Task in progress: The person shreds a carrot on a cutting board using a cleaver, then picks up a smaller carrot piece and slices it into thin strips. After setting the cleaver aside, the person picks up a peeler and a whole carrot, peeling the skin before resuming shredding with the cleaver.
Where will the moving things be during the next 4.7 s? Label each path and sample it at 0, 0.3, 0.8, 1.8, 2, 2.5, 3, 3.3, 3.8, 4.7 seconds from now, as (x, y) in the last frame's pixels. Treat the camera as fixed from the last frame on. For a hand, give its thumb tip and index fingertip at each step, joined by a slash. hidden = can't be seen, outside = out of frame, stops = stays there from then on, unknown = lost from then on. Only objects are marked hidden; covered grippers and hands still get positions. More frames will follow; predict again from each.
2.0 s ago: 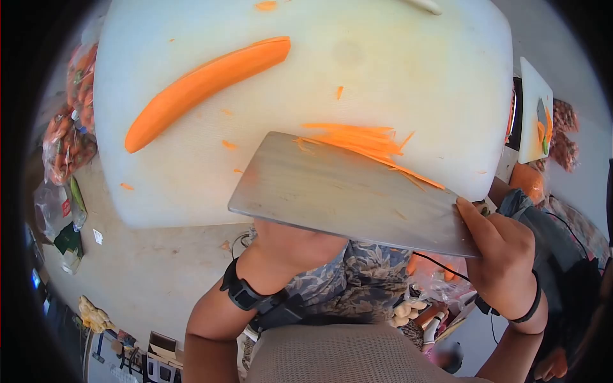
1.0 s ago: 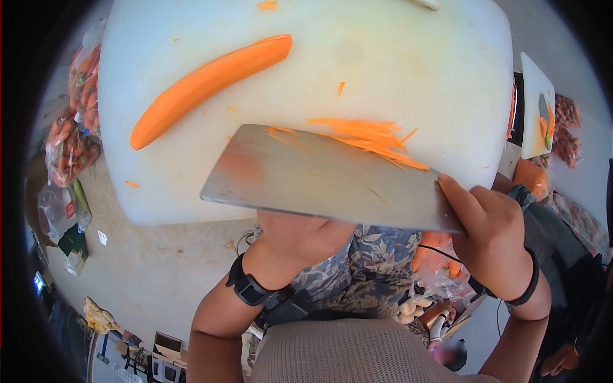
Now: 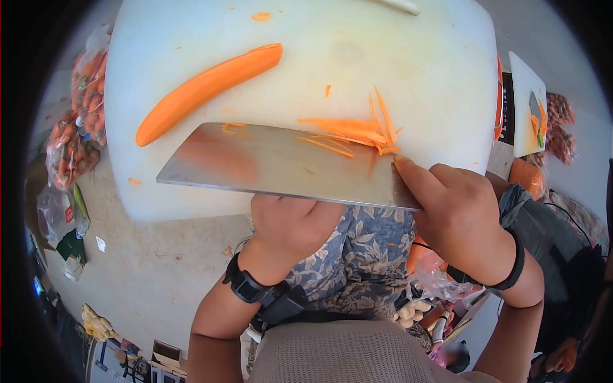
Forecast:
steel cleaver: (292, 165) (329, 183) (280, 163) (310, 179) (328, 183) (287, 164) (321, 181) (308, 177) (305, 174) (318, 189)
left hand: (326, 181)/(339, 174) (333, 189)/(341, 178) (324, 184)/(338, 170) (337, 187)/(340, 169) (335, 187)/(338, 167) (325, 184)/(341, 169) (332, 190)/(338, 173) (330, 186)/(332, 165) (327, 181)/(338, 172) (332, 199)/(331, 178)
right hand: (427, 203)/(405, 165) (457, 228)/(443, 189) (417, 201)/(393, 159) (447, 226)/(429, 182) (451, 229)/(444, 192) (409, 195)/(402, 169) (450, 228)/(436, 189) (435, 215)/(419, 178) (433, 228)/(419, 192) (444, 236)/(430, 185)

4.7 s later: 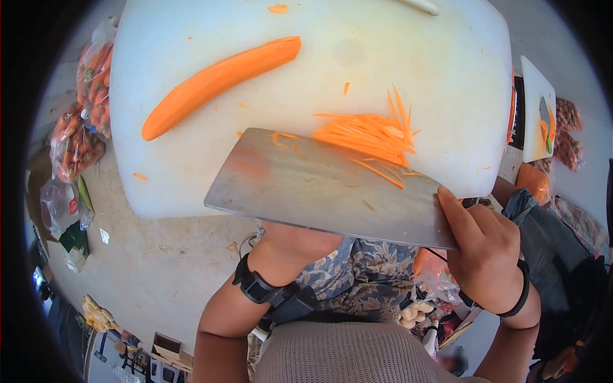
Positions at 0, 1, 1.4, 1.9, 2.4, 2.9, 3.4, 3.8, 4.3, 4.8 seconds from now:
steel cleaver: (330, 189) (324, 182) (310, 174) (321, 179) (292, 171) (322, 186) (299, 173) (310, 185) (300, 178) (308, 186)
left hand: (345, 200)/(346, 178) (344, 189)/(343, 170) (342, 188)/(346, 169) (341, 185)/(350, 170) (339, 187)/(349, 177) (340, 192)/(347, 175) (336, 188)/(346, 177) (338, 193)/(343, 172) stops
right hand: (455, 241)/(445, 189) (456, 230)/(440, 187) (442, 216)/(425, 178) (450, 229)/(439, 190) (427, 205)/(410, 168) (447, 227)/(438, 190) (435, 216)/(417, 176) (440, 225)/(428, 186) (439, 229)/(421, 188) (444, 225)/(429, 186)

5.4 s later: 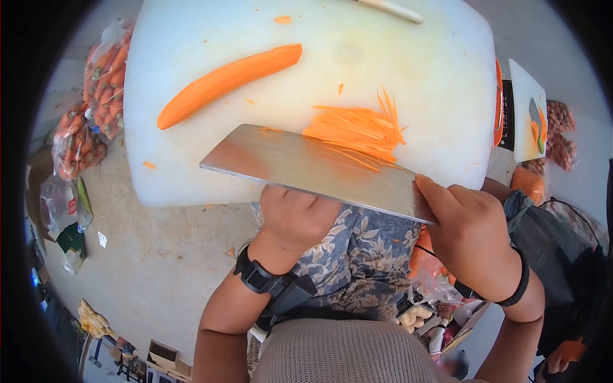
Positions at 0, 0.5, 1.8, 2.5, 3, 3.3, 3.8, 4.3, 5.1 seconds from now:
steel cleaver: (316, 170) (293, 166) (306, 166) (316, 174) (292, 169) (318, 170) (273, 148) (299, 165) (281, 151)
left hand: (329, 181)/(343, 168) (334, 184)/(345, 170) (330, 182)/(342, 169) (334, 181)/(339, 167) (329, 181)/(338, 168) (329, 185)/(341, 170) (329, 180)/(338, 164) (320, 188)/(330, 171) (320, 182)/(327, 166)
right hand: (439, 219)/(424, 182) (418, 201)/(399, 164) (430, 213)/(416, 182) (430, 208)/(417, 178) (415, 206)/(404, 177) (430, 209)/(419, 180) (388, 183)/(383, 163) (415, 208)/(405, 179) (402, 201)/(390, 175)

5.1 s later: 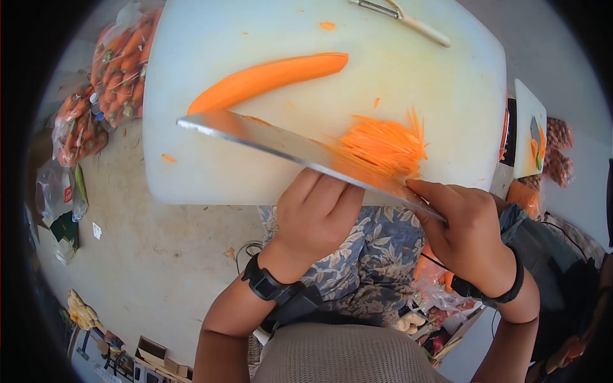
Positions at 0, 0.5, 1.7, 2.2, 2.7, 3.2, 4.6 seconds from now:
steel cleaver: (311, 156) (317, 160) (380, 189) (417, 149) (500, 128) (526, 143) (431, 146)
long peeled carrot: (264, 77) (264, 77) (252, 75) (230, 84) (228, 85) (231, 86) (354, 165)
pile of thin carrot strips: (383, 145) (383, 145) (383, 145) (417, 121) (501, 142) (501, 144) hidden
left hand: (348, 189)/(358, 175) (349, 189)/(361, 175) (217, 109)/(213, 74) (199, 125)/(187, 93) (198, 125)/(186, 93) (200, 130)/(187, 97) (358, 182)/(370, 175)
right hand: (424, 212)/(416, 187) (421, 208)/(417, 191) (434, 236)/(439, 225) (436, 197)/(443, 201) (494, 163)/(488, 166) (514, 162)/(506, 166) (466, 206)/(469, 195)

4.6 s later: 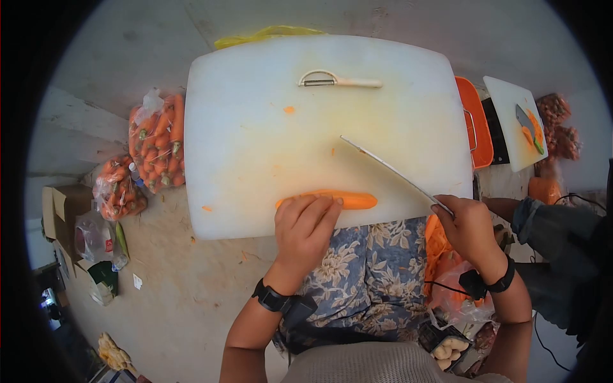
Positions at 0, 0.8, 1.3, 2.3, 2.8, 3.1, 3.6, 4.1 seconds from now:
steel cleaver: (393, 171) (340, 236) (333, 242) (325, 240) (313, 229) (326, 236) (310, 223) (298, 201)
long peeled carrot: (327, 200) (336, 209) (341, 212) (344, 209) (337, 203) (336, 202) (339, 197) (348, 192)
left hand: (332, 211)/(337, 204) (332, 246)/(330, 223) (327, 253)/(330, 232) (328, 255)/(332, 232) (331, 256)/(328, 230) (335, 246)/(336, 224) (331, 240)/(339, 226) (324, 215)/(332, 206)
right hand: (438, 210)/(440, 201) (430, 250)/(411, 217) (428, 243)/(408, 214) (419, 239)/(401, 211) (408, 237)/(390, 208) (424, 247)/(406, 218) (397, 232)/(387, 207) (372, 219)/(378, 216)

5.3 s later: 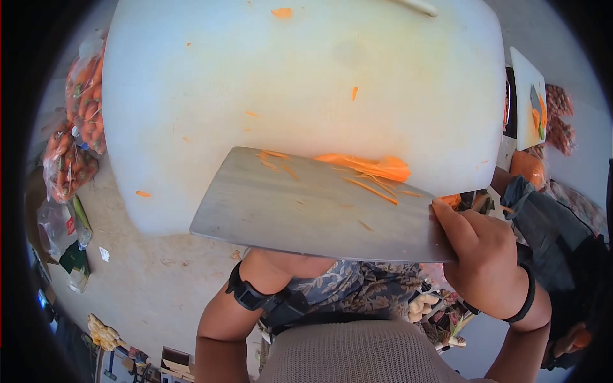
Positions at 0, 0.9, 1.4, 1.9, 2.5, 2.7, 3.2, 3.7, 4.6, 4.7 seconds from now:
steel cleaver: (323, 208) (320, 219) (312, 238) (303, 227) (289, 173) (327, 182) (309, 189) (334, 212) (325, 212) (319, 209)
long peeled carrot: (350, 162) (347, 165) (342, 172) (347, 169) (373, 151) (364, 161) (355, 159) (354, 161) stops
left hand: (339, 232)/(349, 212) (335, 240)/(347, 221) (315, 249)/(323, 230) (317, 252)/(325, 235) (325, 196)/(344, 189) (326, 197)/(342, 187) (330, 209)/(341, 199) unknown
right hand: (450, 244)/(439, 204) (453, 250)/(440, 206) (451, 258)/(437, 210) (443, 244)/(429, 199) (402, 209)/(414, 206) (442, 227)/(445, 221) (441, 234)/(433, 206) (460, 259)/(451, 214) (456, 247)/(442, 205) (450, 243)/(437, 203)

